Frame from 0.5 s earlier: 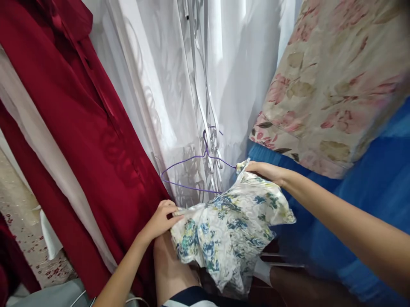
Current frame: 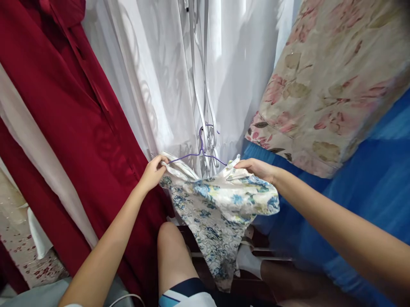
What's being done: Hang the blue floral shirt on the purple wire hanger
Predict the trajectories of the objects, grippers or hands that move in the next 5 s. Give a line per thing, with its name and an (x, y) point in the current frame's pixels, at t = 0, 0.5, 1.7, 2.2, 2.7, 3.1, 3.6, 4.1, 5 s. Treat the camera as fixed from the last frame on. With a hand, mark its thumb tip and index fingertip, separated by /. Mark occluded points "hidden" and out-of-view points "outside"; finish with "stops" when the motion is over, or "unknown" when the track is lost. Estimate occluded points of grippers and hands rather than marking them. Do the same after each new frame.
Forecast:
blue floral shirt: (218, 213) (223, 220) (163, 257) (214, 211) (222, 214) (221, 215) (241, 212) (226, 212) (239, 222)
purple wire hanger: (201, 164) (204, 163) (193, 212) (219, 159) (222, 165) stops
left hand: (166, 167)/(169, 164) (178, 168)/(177, 169) (240, 181)/(237, 167) (180, 211)/(180, 203) (205, 238)/(197, 225) (205, 241)/(197, 225) (227, 252)/(223, 248) (239, 264)/(249, 266) (199, 168)/(200, 166)
right hand: (234, 170)/(229, 172) (268, 181)/(250, 186) (249, 229)/(249, 191) (270, 182)/(267, 154) (238, 236)/(235, 238) (225, 232)/(225, 243) (229, 251)/(235, 269) (244, 164)/(240, 172) (227, 190)/(235, 199)

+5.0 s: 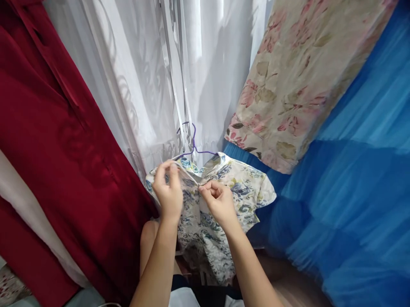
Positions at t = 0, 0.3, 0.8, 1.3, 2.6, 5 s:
blue floral shirt: (208, 217) (203, 199) (218, 212) (231, 226) (207, 240) (204, 220)
left hand: (173, 167)/(174, 165) (137, 180)/(139, 179) (172, 201)/(172, 202) (213, 211)/(215, 213) (159, 230)/(156, 226) (164, 167)/(166, 170)
right hand: (200, 187)/(207, 196) (195, 199)/(202, 207) (232, 205)/(236, 217) (246, 213)/(245, 220) unknown

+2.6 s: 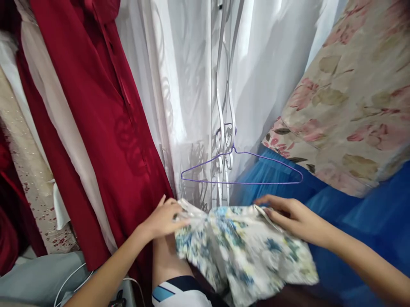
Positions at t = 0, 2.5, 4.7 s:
blue floral shirt: (240, 249) (240, 228) (215, 221)
left hand: (189, 226)/(186, 221) (201, 166)/(201, 169) unknown

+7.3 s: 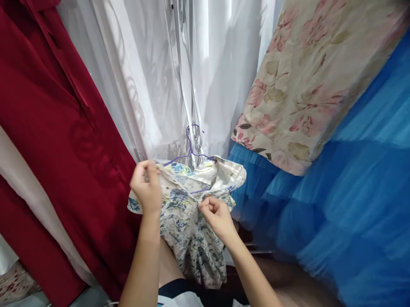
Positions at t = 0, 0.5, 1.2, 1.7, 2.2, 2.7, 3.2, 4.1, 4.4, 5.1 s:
blue floral shirt: (192, 213) (211, 221) (243, 278) (219, 220) (202, 216) (202, 213) (207, 212) (151, 267) (205, 210) (205, 208)
purple wire hanger: (192, 166) (192, 166) (192, 166) (192, 166) (192, 166) (192, 166) (189, 161) (168, 216) (227, 164) (211, 169)
left hand: (154, 165)/(157, 165) (178, 204)/(182, 206) (238, 248)/(244, 247) (185, 217)/(181, 224) (154, 182)/(159, 181) (160, 156)/(158, 143) (175, 162)/(174, 163) (216, 179)/(214, 167) (165, 190)/(179, 184) (196, 232)/(194, 223)
right hand: (198, 205)/(203, 212) (219, 222)/(224, 234) (240, 248)/(247, 258) (226, 163)/(226, 164) (215, 165)/(208, 167) (219, 167)/(213, 172) (252, 164)/(245, 164) (224, 224)/(217, 196) (258, 193)/(262, 168) (253, 184)/(246, 158)

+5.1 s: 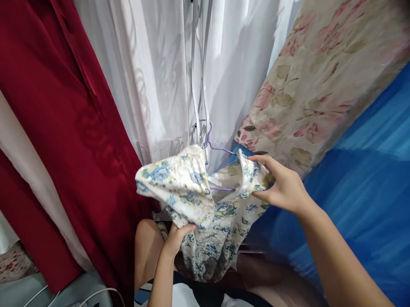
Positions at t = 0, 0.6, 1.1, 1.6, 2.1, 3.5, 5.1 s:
blue floral shirt: (205, 205) (208, 217) (222, 208) (218, 206) (218, 211) (216, 213) (244, 248)
left hand: (194, 227)/(192, 218) (195, 252)/(194, 238) (212, 241)/(210, 238) (226, 252)/(227, 252) (210, 186)/(210, 176) (161, 171)/(156, 172) (232, 232)/(231, 237)
right hand: (253, 184)/(250, 158) (217, 232)/(218, 251) (214, 240)/(216, 255) (219, 170)/(220, 182) (224, 169)/(224, 180) (200, 226)/(207, 237) (233, 222)/(216, 230)

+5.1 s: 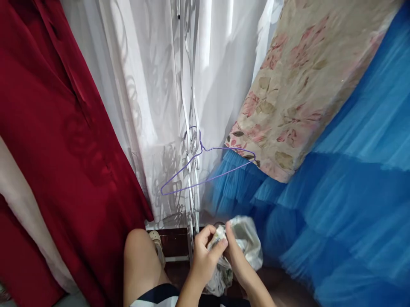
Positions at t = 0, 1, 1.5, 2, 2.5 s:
blue floral shirt: (236, 252) (217, 249) (182, 219) (179, 221) (184, 217)
left hand: (224, 235)/(223, 241) (163, 232)/(166, 235) (136, 178)/(148, 179) (133, 178)/(146, 175) (128, 179)/(145, 174)

